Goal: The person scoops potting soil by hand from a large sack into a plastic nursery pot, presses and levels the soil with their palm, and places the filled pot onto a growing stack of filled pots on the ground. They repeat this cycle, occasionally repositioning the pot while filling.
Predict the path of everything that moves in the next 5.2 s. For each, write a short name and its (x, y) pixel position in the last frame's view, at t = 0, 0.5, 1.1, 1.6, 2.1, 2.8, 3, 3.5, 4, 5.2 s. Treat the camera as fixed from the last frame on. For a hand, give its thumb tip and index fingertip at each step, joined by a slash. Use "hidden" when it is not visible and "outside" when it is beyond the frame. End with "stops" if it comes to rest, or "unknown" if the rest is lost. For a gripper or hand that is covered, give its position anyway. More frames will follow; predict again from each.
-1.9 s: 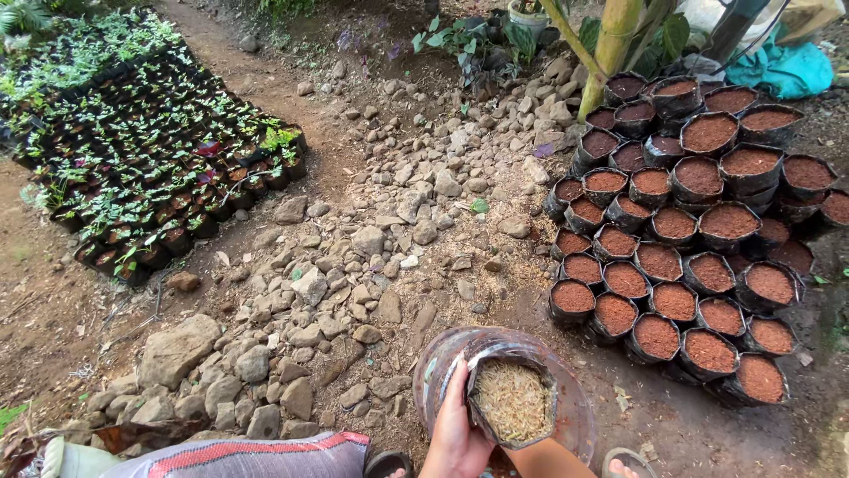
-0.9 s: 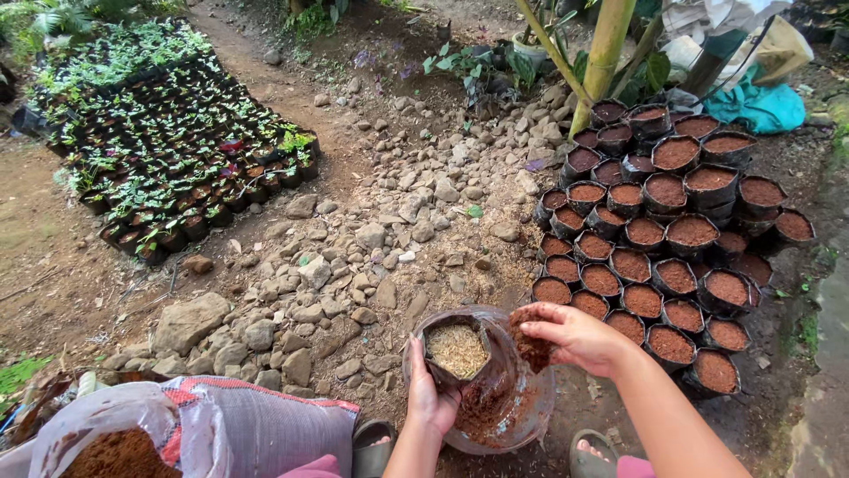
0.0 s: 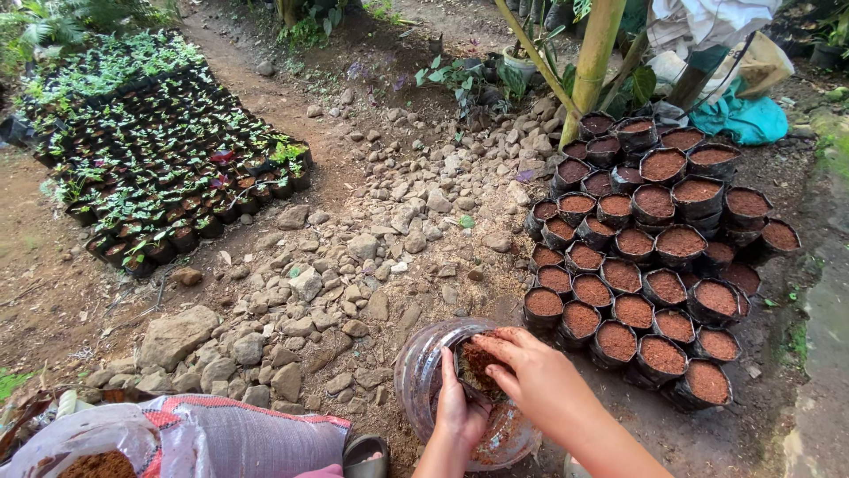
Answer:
black plastic nursery pot: (480, 366) (484, 365) (505, 381) (514, 392) (491, 372) (487, 359) (484, 359) (485, 361) (479, 355) (488, 359)
left hand: (442, 348)/(479, 340) (446, 348)/(482, 343) (454, 348)/(498, 350) (472, 353)/(511, 358) (456, 347)/(491, 345) (447, 346)/(490, 339) (441, 344)/(481, 337) (444, 344)/(484, 339) (427, 348)/(461, 336) (441, 344)/(491, 342)
right hand: (492, 372)/(478, 339) (500, 369)/(487, 354) (520, 357)/(511, 345) (501, 350)/(500, 341) (497, 376)/(495, 369) (480, 397)/(485, 385) (512, 385)/(494, 367) (507, 391)/(478, 374) (504, 374)/(528, 394) (549, 360)/(498, 323)

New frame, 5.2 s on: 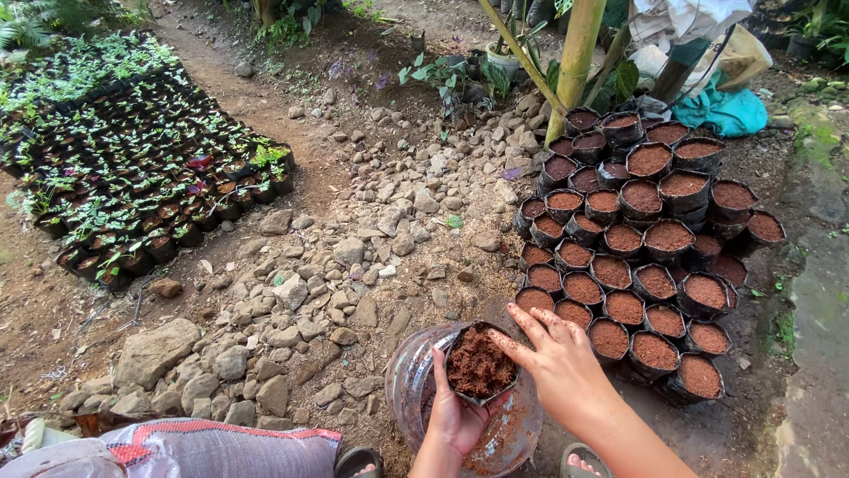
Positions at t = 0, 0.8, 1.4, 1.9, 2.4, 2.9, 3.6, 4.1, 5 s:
right hand: (543, 364)/(489, 327) (533, 374)/(477, 337) (514, 386)/(464, 356) (546, 399)/(485, 364) (537, 398)/(480, 377) (512, 394)/(464, 377) (515, 393)/(456, 366) (532, 401)/(469, 358) (531, 393)/(472, 346)

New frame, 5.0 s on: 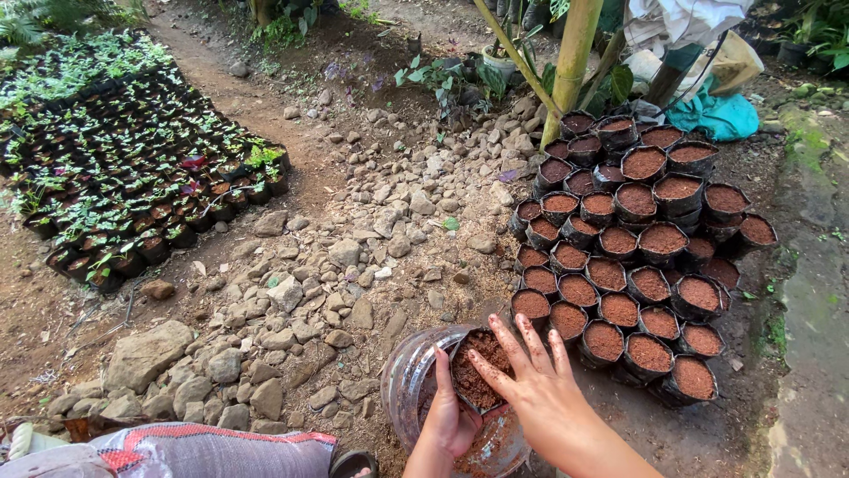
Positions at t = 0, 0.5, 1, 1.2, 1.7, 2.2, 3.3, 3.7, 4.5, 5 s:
left hand: (434, 353)/(481, 349) (437, 355)/(484, 351) (442, 355)/(488, 351) (438, 354)/(485, 351) (422, 354)/(471, 346) (429, 352)/(459, 339) (429, 358)/(478, 351) (435, 356)/(481, 350) (444, 358)/(487, 354) (434, 354)/(482, 350)
right hand: (528, 396)/(469, 349) (529, 389)/(470, 341) (519, 389)/(466, 349) (509, 398)/(460, 363) (516, 359)/(533, 362) (522, 353)/(528, 342) (529, 382)/(485, 337) (536, 380)/(481, 334) (517, 391)/(462, 354) (517, 405)/(455, 379)

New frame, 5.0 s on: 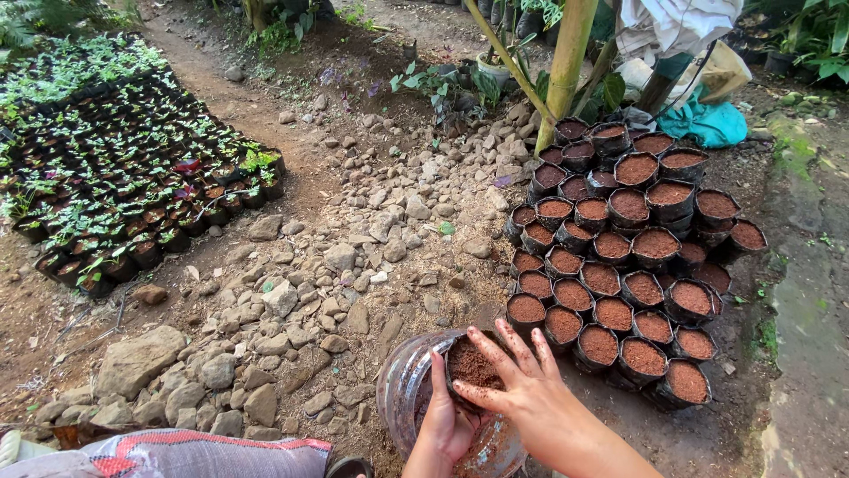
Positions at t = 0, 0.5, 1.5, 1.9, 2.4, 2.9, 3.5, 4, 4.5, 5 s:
black plastic nursery pot: (479, 372) (477, 361) (476, 372) (484, 378) (478, 372) (487, 382) (476, 365) (504, 387) (489, 375) (485, 370)
left hand: (430, 357)/(478, 353) (434, 363)/(479, 350) (426, 361)/(476, 354) (433, 362)/(482, 354) (428, 360)/(477, 353) (439, 362)/(485, 356) (424, 360)/(471, 349) (457, 359)/(490, 361) (445, 356)/(488, 355) (440, 357)/(480, 355)
right hand: (513, 408)/(452, 382) (469, 404)/(475, 392) (522, 401)/(458, 374) (509, 399)/(458, 370) (519, 397)/(456, 364) (526, 381)/(468, 349) (511, 379)/(521, 377) (529, 352)/(531, 340) (538, 352)/(515, 322) (529, 387)/(500, 338)

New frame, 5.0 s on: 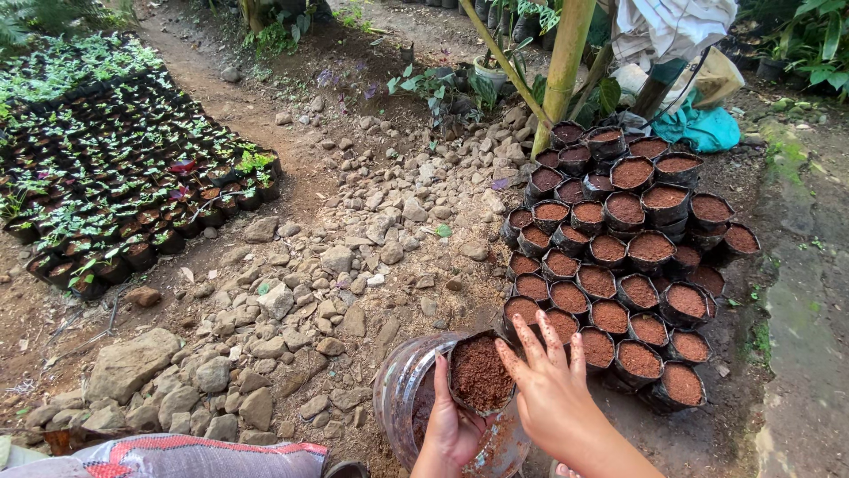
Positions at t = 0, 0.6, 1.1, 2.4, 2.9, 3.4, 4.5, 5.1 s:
right hand: (528, 391)/(499, 342) (534, 394)/(477, 345) (529, 407)/(465, 366) (547, 386)/(478, 349) (533, 426)/(465, 397) (521, 367)/(504, 346) (512, 368)/(492, 350) (538, 389)/(478, 356)

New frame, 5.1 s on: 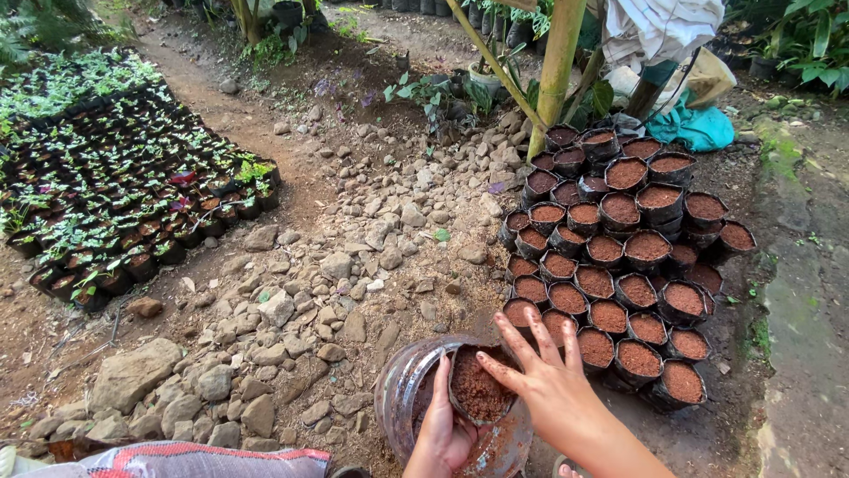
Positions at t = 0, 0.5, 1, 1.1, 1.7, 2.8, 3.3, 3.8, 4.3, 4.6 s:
black plastic nursery pot: (483, 385) (481, 384) (477, 382) (478, 385) (471, 384) (473, 386) (446, 384) (477, 384) (465, 380) (469, 381)
left hand: (442, 360)/(479, 360) (438, 359)/(479, 361) (435, 359)/(475, 358) (434, 359)/(474, 358) (422, 352)/(467, 357) (428, 352)/(471, 360) (399, 369)/(434, 361) (435, 364)/(475, 361) (424, 364)/(459, 358) (429, 364)/(462, 359)
right hand: (535, 389)/(475, 356) (517, 411)/(456, 380) (517, 431)/(461, 402) (526, 414)/(472, 387) (444, 409)/(433, 385) (436, 408)/(429, 381) (509, 392)/(495, 378) (509, 383)/(478, 373) (469, 403)/(455, 365) (478, 391)/(464, 365)

